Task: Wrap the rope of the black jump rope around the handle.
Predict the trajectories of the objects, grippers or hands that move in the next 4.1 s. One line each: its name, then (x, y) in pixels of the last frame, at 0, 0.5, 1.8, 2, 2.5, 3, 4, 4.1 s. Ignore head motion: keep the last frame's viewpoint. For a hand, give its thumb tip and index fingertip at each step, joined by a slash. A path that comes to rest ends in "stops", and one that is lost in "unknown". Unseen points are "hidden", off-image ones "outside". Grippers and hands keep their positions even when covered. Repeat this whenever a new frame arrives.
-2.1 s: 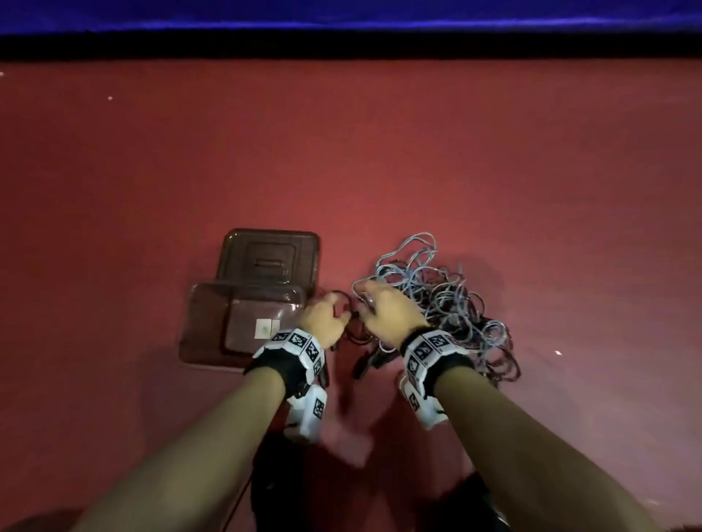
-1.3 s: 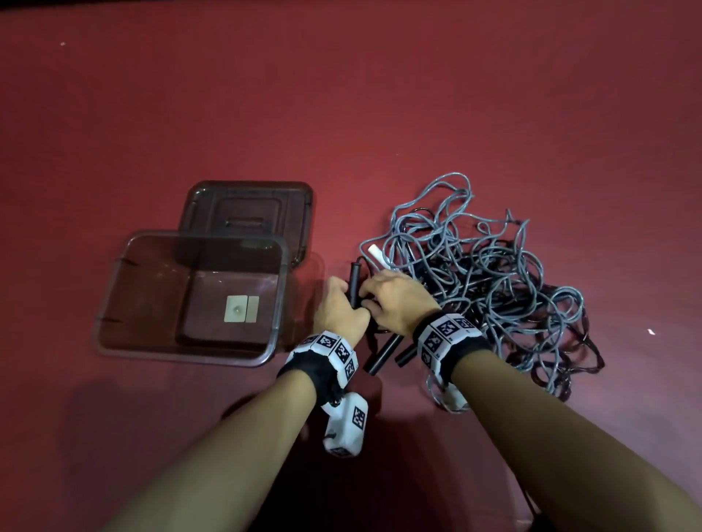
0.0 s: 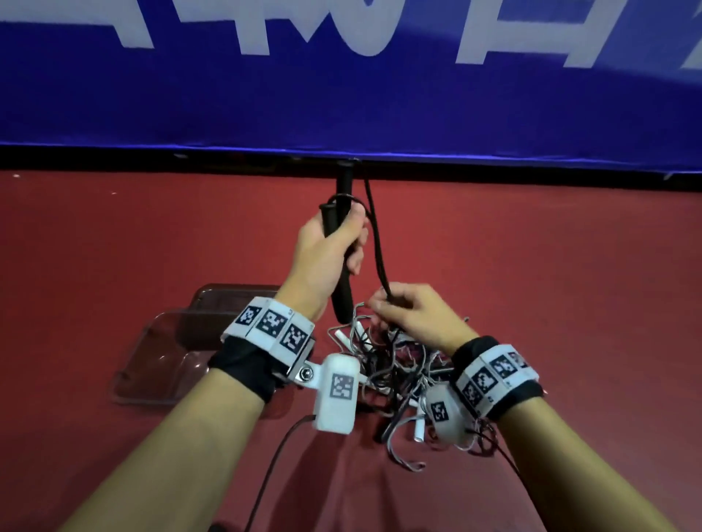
black jump rope: (341, 243) (358, 314) (294, 279) (337, 290) (333, 293) (358, 324) (379, 313) (386, 322)
left hand: (359, 207)/(359, 223) (404, 315)/(386, 294) (316, 251)/(310, 259) (359, 294)/(354, 298) (357, 297)/(342, 307) (378, 328)/(377, 320) (393, 299)/(401, 298) (401, 313)/(406, 308)
right hand: (373, 303)/(375, 311) (413, 259)/(409, 280) (450, 275)/(425, 295) (425, 311)/(448, 281) (401, 286)/(392, 298) (427, 268)/(425, 285) (413, 273)/(405, 274) (404, 279)/(397, 273)

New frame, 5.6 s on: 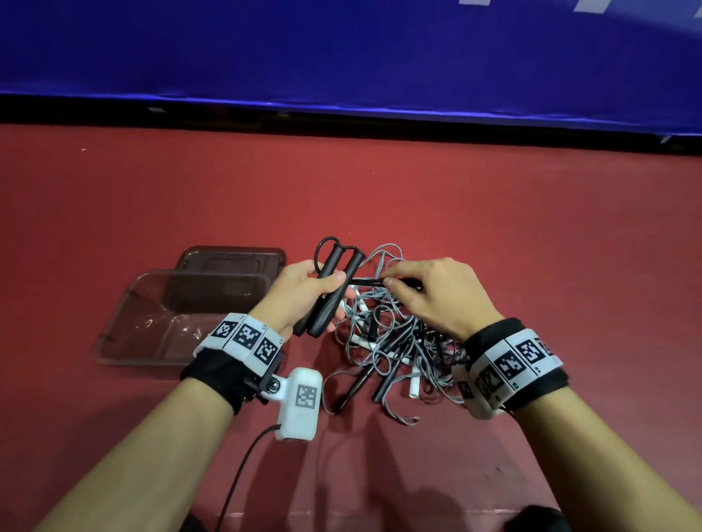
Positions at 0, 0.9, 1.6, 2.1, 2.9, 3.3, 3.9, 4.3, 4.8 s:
black jump rope: (330, 287) (350, 310) (355, 324) (351, 311) (348, 312) (364, 353) (321, 303) (307, 308) (396, 344)
left hand: (343, 275)/(339, 278) (363, 307)/(361, 297) (365, 320)/(363, 321) (368, 289)/(366, 294) (355, 310)/(343, 313) (371, 358)/(371, 357) (326, 284)/(328, 301) (312, 288)/(312, 302) (399, 354)/(384, 351)
right hand: (384, 278)/(379, 275) (375, 298)/(370, 295) (381, 298)/(375, 307) (380, 264)/(377, 295) (368, 319)/(382, 321) (378, 323)/(416, 318) (359, 339)/(361, 354) (354, 330)/(371, 333) (387, 303)/(392, 298)

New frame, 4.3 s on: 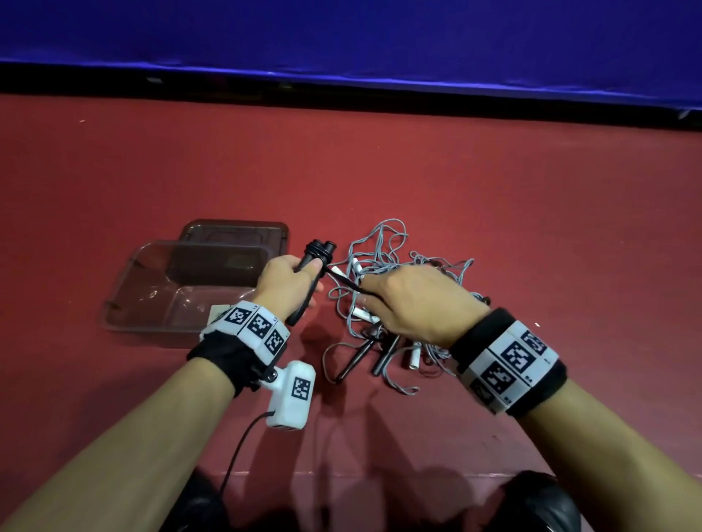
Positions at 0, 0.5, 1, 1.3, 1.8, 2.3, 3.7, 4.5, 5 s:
black jump rope: (309, 276) (397, 309) (340, 238) (341, 251) (366, 304) (386, 329) (260, 234) (330, 225) (357, 213)
left hand: (314, 258)/(315, 272) (400, 319)/(385, 316) (354, 234)/(348, 251) (352, 250)/(332, 265) (364, 305)/(352, 305) (376, 327)/(369, 319) (265, 236)/(257, 221) (336, 232)/(344, 205) (360, 209)/(373, 212)
right hand: (355, 296)/(372, 300) (389, 267)/(394, 263) (370, 260)/(366, 297) (370, 290)/(387, 294) (370, 293)/(353, 287) (388, 300)/(394, 309) (431, 259)/(421, 260) (392, 270)/(390, 272) (337, 310)/(348, 302)

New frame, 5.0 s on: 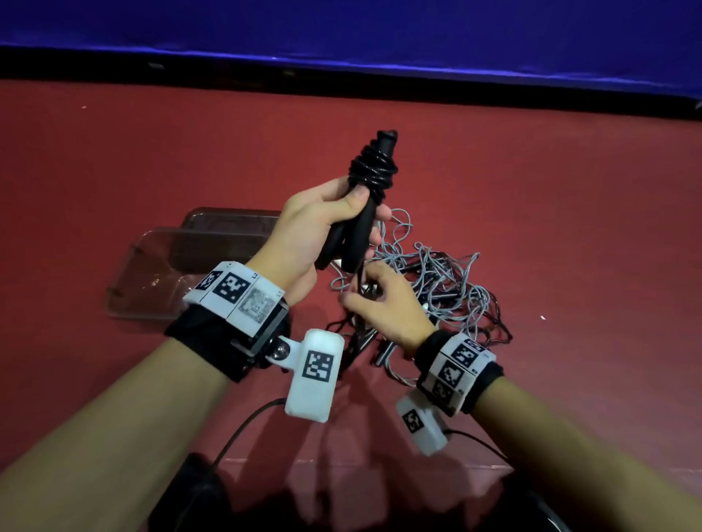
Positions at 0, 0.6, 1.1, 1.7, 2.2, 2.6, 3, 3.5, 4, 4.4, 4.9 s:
black jump rope: (361, 200) (309, 217) (308, 225) (251, 219) (360, 234) (348, 234) (346, 251) (382, 296) (371, 316) (374, 278) (362, 221)
left hand: (364, 195)/(378, 197) (314, 211)/(321, 199) (312, 219)/(317, 204) (255, 215)/(261, 212) (361, 228)/(374, 220) (355, 238)/(363, 219) (355, 259)/(332, 243) (366, 307)/(366, 279) (357, 315)/(380, 296) (361, 275)/(367, 174) (369, 259)/(358, 229)
right hand: (340, 299)/(351, 291) (365, 262)/(361, 282) (379, 247)/(364, 274) (475, 255)/(456, 261) (380, 217)/(362, 225) (371, 234)/(369, 279) (361, 276)/(364, 273) (376, 286)/(384, 256) (375, 308)/(366, 308) (381, 275)/(356, 274) (363, 236)/(368, 228)

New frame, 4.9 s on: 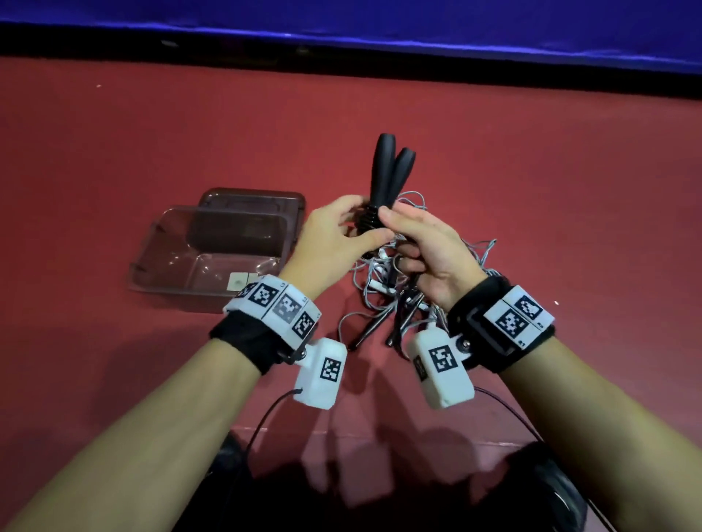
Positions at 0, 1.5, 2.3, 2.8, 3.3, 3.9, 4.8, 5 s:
black jump rope: (382, 200) (381, 191) (394, 203) (374, 183) (386, 208) (391, 204) (374, 202) (380, 218)
left hand: (388, 237)/(377, 207) (369, 208)/(366, 189) (365, 202)/(368, 193) (363, 187)/(359, 165) (369, 199)/(392, 205) (394, 224)/(384, 184) (353, 197)/(372, 203) (369, 206)/(398, 226)
right hand: (383, 214)/(387, 207) (397, 206)/(402, 199) (390, 218)/(392, 204) (393, 204)/(392, 192) (405, 211)/(397, 190) (394, 207)/(409, 214) (385, 217)/(392, 192) (390, 227)/(383, 207)

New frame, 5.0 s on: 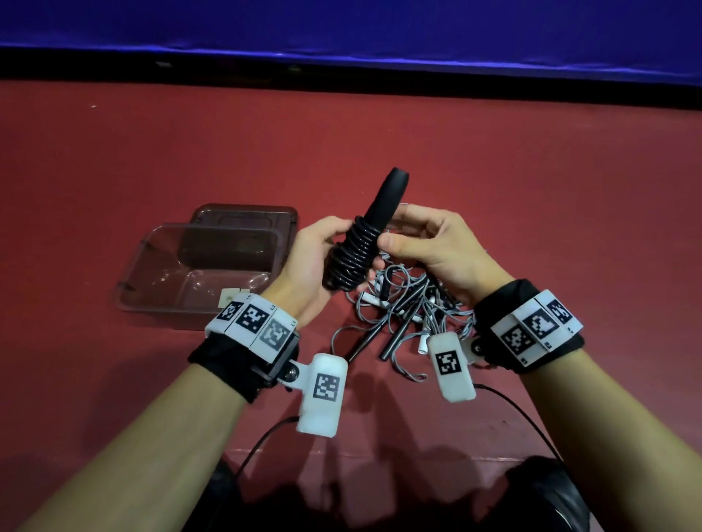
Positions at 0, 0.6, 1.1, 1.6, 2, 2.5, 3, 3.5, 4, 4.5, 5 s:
black jump rope: (365, 233) (358, 219) (361, 238) (385, 229) (352, 242) (361, 253) (374, 252) (350, 241) (353, 250) (348, 252) (367, 267)
left hand: (354, 221)/(384, 240) (366, 231)/(360, 211) (351, 226)/(377, 239) (386, 247)/(381, 229) (340, 225)/(359, 233) (361, 234)/(387, 255) (375, 217)/(372, 232) (351, 230)/(360, 234) (358, 238)/(355, 244) (347, 238)/(351, 242) (370, 240)/(373, 246)
right hand: (375, 242)/(369, 221) (379, 231)/(387, 234) (384, 235)/(382, 220) (380, 234)/(404, 229) (381, 234)/(377, 218) (379, 242)/(365, 230) (383, 235)/(395, 229) (379, 241)/(382, 237) (364, 269)/(391, 281) (370, 254)/(370, 246) (383, 248)/(392, 243)

